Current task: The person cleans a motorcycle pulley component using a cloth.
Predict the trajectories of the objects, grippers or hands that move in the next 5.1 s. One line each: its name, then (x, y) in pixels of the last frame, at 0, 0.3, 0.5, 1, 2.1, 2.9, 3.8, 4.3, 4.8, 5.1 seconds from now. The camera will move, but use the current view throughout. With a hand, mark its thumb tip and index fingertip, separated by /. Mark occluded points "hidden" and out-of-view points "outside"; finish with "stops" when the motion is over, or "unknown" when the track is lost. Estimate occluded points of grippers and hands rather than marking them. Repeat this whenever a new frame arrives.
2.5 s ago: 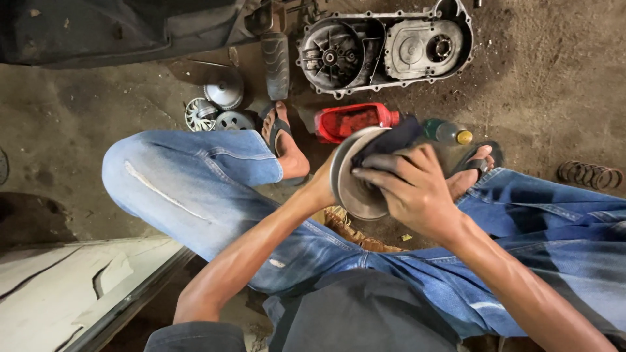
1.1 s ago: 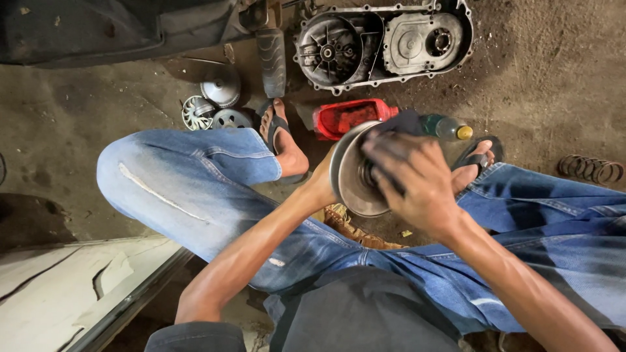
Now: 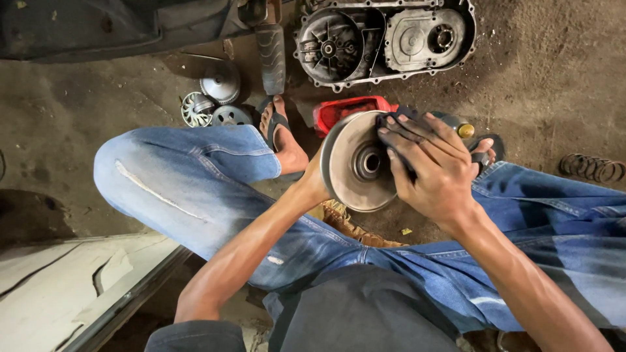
round metal pulley: (365, 161) (370, 170) (368, 163) (367, 166) (364, 161) (367, 154) (365, 157) (361, 153) stops
dark blue cloth: (403, 127) (390, 129) (408, 137) (403, 131) (393, 139) (407, 145) (416, 154) (407, 169) (405, 163) (406, 173)
left hand: (373, 171)/(377, 122) (372, 169)/(378, 132) (376, 168)/(381, 120) (370, 163)/(380, 130) (381, 171)/(381, 124) (375, 167)/(380, 120) (341, 172)/(343, 140) (347, 175)/(350, 142) (370, 176)/(375, 127) (371, 177)/(377, 127)
right hand: (392, 148)/(383, 132) (370, 178)/(358, 161) (397, 155)/(390, 137) (384, 177)/(379, 160) (379, 176)/(374, 147) (411, 159)/(404, 124) (404, 154)/(409, 126) (394, 176)/(397, 158) (403, 168)/(393, 149) (393, 178)/(393, 152)

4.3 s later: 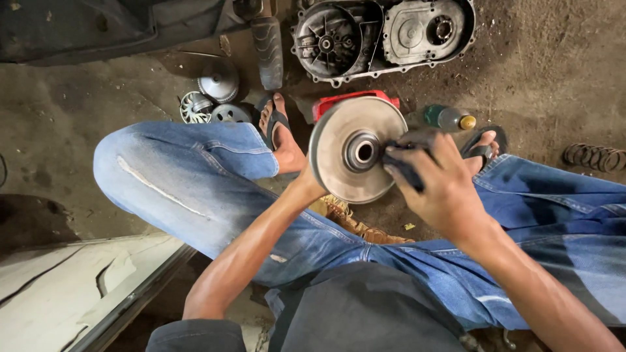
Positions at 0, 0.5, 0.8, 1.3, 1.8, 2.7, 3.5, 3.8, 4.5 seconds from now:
round metal pulley: (359, 150) (354, 149) (356, 148) (362, 155) (360, 155) (365, 156) (371, 169) stops
dark blue cloth: (404, 166) (402, 161) (403, 170) (412, 155) (406, 173) (414, 159) (406, 151) stops
left hand: (346, 173)/(348, 140) (367, 174)/(371, 124) (368, 175)/(373, 124) (371, 177)/(374, 123) (372, 179)/(376, 124) (376, 183)/(384, 125) (378, 188)/(386, 128) stops
right hand: (391, 173)/(394, 156) (400, 165)/(389, 146) (390, 176)/(389, 150) (401, 158)/(401, 141) (398, 182)/(389, 159) (399, 169)/(395, 147) (405, 159)/(399, 135) (405, 169)/(392, 141) (405, 168)/(398, 140)

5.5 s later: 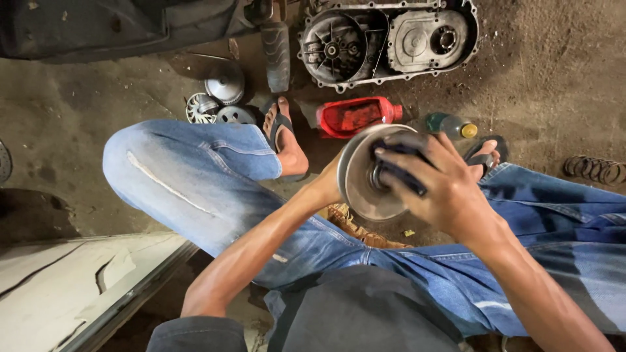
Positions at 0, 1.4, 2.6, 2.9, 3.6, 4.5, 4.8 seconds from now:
round metal pulley: (379, 172) (385, 166) (382, 168) (378, 159) (378, 166) (379, 162) (382, 171)
dark blue cloth: (399, 165) (410, 143) (415, 146) (424, 143) (393, 149) (420, 145) (403, 146)
left hand: (383, 195)/(392, 132) (386, 192)/(393, 132) (392, 186)/(396, 130) (388, 184)/(394, 133) (385, 179)/(392, 129) (388, 176)/(392, 123) (391, 192)/(394, 138)
right hand: (390, 183)/(382, 152) (397, 144)/(402, 124) (399, 145)/(407, 129) (406, 142)/(416, 125) (384, 164)/(378, 140) (401, 149)/(411, 137) (390, 153)/(393, 133)

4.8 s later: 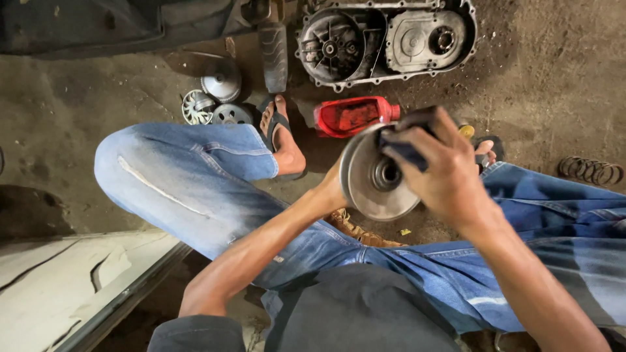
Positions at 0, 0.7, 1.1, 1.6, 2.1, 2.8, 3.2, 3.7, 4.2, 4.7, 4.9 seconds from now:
round metal pulley: (381, 172) (381, 167) (382, 168) (381, 167) (382, 169) (383, 172) (383, 171) (381, 172) (379, 169) (369, 162) (371, 164)
dark blue cloth: (404, 148) (424, 144) (407, 145) (401, 157) (401, 173) (400, 185) (405, 177) (406, 171) (422, 156) (388, 176) (403, 167)
left hand: (390, 193)/(394, 139) (396, 194)/(402, 131) (390, 198)/(391, 130) (389, 185)/(391, 129) (386, 185)/(390, 137) (381, 196)/(392, 146) (383, 198)/(391, 136) (388, 189)/(396, 139) (383, 195)/(391, 134) (374, 187)/(380, 130) (374, 189)/(380, 132)
right hand: (391, 155)/(395, 135) (421, 169)/(402, 144) (395, 163)/(380, 140) (387, 155)/(402, 133) (386, 181)/(389, 155) (388, 193)/(385, 170) (389, 189)/(385, 167) (390, 172)/(390, 155) (412, 161)/(421, 132) (375, 183)/(367, 165) (389, 169)/(384, 152)

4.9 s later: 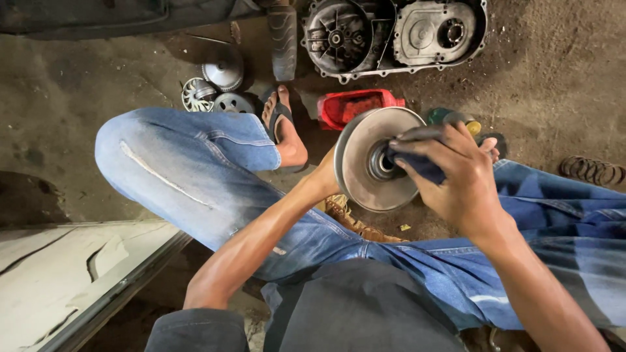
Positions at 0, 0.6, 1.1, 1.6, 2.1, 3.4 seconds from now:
round metal pulley: (380, 159) (379, 160) (379, 155) (380, 151) (375, 149) (375, 143)
dark blue cloth: (418, 163) (424, 165) (417, 170) (438, 157) (407, 165) (401, 165)
left hand: (383, 184)/(391, 127) (388, 177)/(395, 124) (386, 181)/(392, 122) (383, 176)/(386, 121) (371, 164)/(371, 136) (366, 158)/(365, 130)
right hand: (402, 164)/(399, 146) (406, 160)/(408, 144) (402, 170)/(404, 156) (423, 159)/(435, 127) (397, 170)/(392, 147) (407, 176)/(395, 147)

